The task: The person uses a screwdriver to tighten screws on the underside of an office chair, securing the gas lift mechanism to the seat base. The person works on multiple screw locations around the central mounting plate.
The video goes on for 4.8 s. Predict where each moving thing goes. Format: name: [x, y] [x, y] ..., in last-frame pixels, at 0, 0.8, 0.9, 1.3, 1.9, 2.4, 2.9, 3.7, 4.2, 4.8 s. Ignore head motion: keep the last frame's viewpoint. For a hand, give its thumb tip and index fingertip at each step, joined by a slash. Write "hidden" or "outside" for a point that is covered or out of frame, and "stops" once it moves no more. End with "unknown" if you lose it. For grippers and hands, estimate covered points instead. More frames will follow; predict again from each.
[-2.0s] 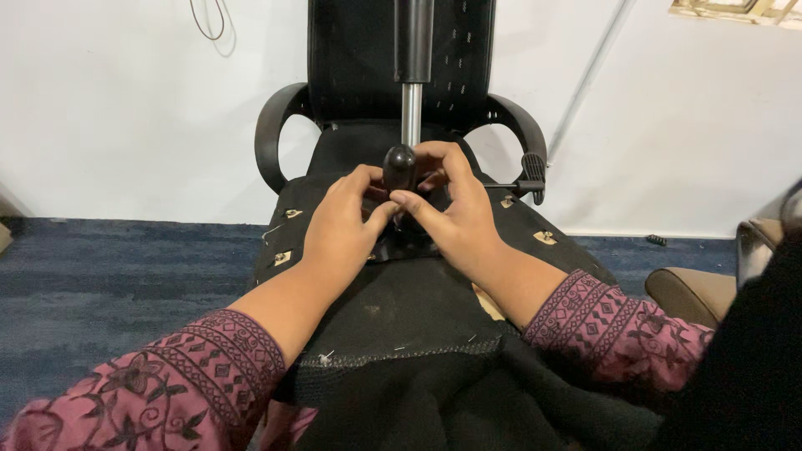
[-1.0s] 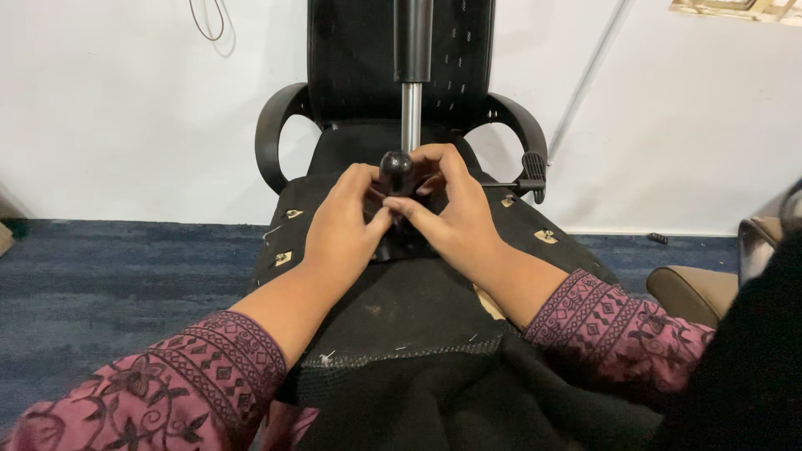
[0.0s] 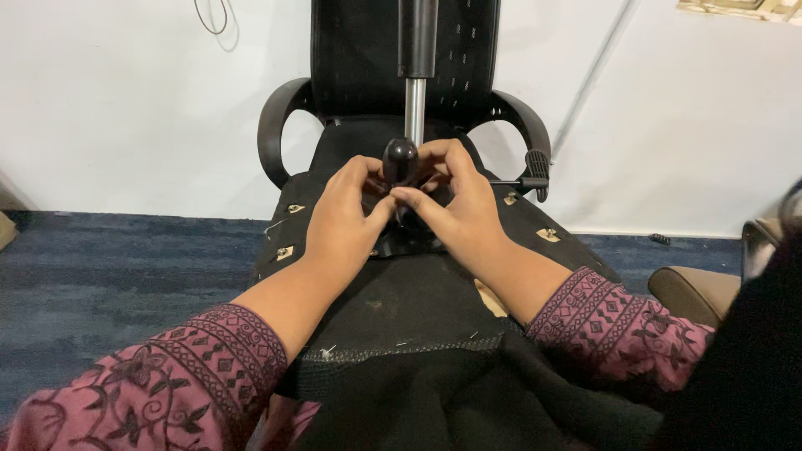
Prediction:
left hand: [399, 196]/[385, 177] [397, 198]/[389, 175] [395, 198]/[387, 175] [392, 204]/[384, 187] [390, 204]/[393, 182] stops

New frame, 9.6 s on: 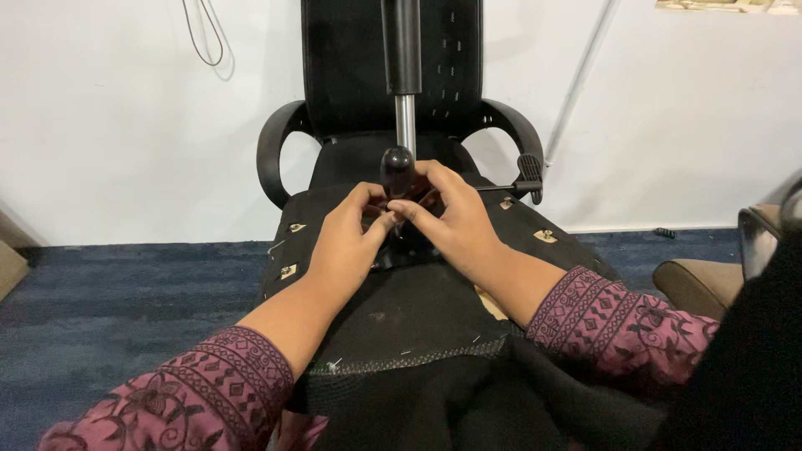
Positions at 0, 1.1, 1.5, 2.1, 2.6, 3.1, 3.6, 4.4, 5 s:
right hand: [397, 205]/[401, 177] [390, 211]/[403, 174] [388, 213]/[403, 175] [396, 201]/[405, 163] [393, 207]/[402, 162] [395, 205]/[396, 172] [398, 200]/[399, 164] [402, 193]/[411, 155] [396, 204]/[405, 162]

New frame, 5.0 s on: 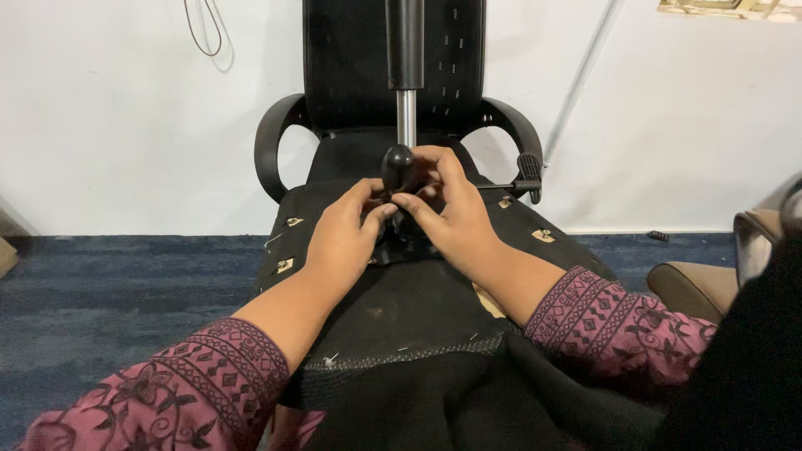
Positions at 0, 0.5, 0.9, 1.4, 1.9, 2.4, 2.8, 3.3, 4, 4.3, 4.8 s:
black-handled screwdriver: [397, 184] [396, 183] [395, 182] [403, 179] [405, 179] [401, 176] [398, 185] [403, 180] [407, 172] [403, 171] [411, 164]
right hand: [397, 199]/[407, 157] [400, 199]/[407, 154] [405, 195]/[409, 161] [402, 195]/[413, 153] [401, 194]/[407, 148] [401, 195]/[405, 159] [397, 208]/[402, 176] [396, 206]/[405, 172] [399, 197]/[410, 153] [402, 196]/[408, 150] [408, 189]/[420, 147]

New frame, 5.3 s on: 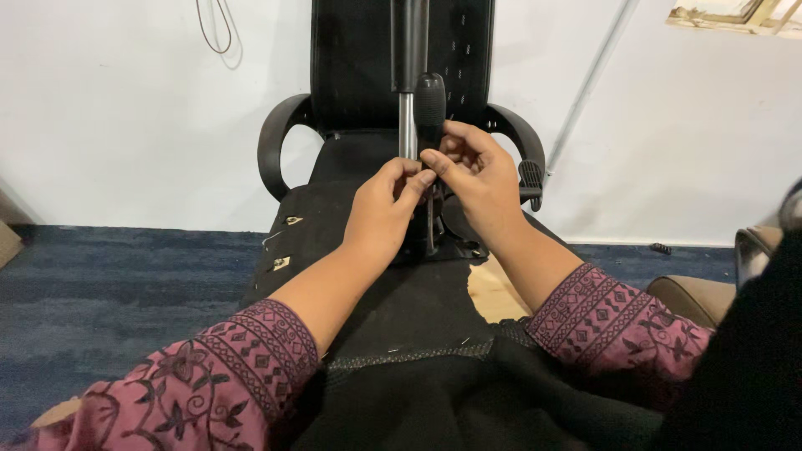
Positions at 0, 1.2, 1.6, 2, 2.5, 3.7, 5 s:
black-handled screwdriver: [430, 140] [411, 145] [430, 168] [460, 180] [467, 143] [469, 150] [481, 147]
left hand: [428, 174]/[424, 178] [413, 179]/[416, 177] [429, 193]/[430, 183] [469, 192]/[473, 169] [466, 161]/[477, 146] [466, 178]/[461, 133] [472, 215]/[471, 159]
right hand: [430, 156]/[437, 127] [508, 133]/[494, 125] [470, 228]/[472, 225] [486, 204]/[477, 189] [481, 166]/[468, 136] [487, 156]/[462, 124] [473, 150]/[474, 134]

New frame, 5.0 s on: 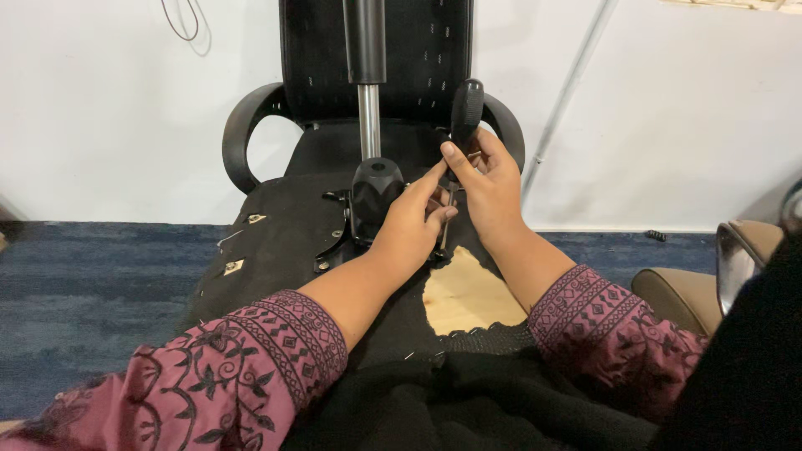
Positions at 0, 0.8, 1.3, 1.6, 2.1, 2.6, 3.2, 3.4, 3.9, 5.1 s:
right hand: [448, 147]/[450, 131] [445, 151]/[459, 137] [460, 150]/[447, 144] [445, 153]/[466, 126] [439, 158]/[455, 137] [455, 151]/[460, 134] [466, 145]/[460, 131] [467, 147]/[468, 127] [445, 158]/[459, 133] [464, 147]/[468, 117]

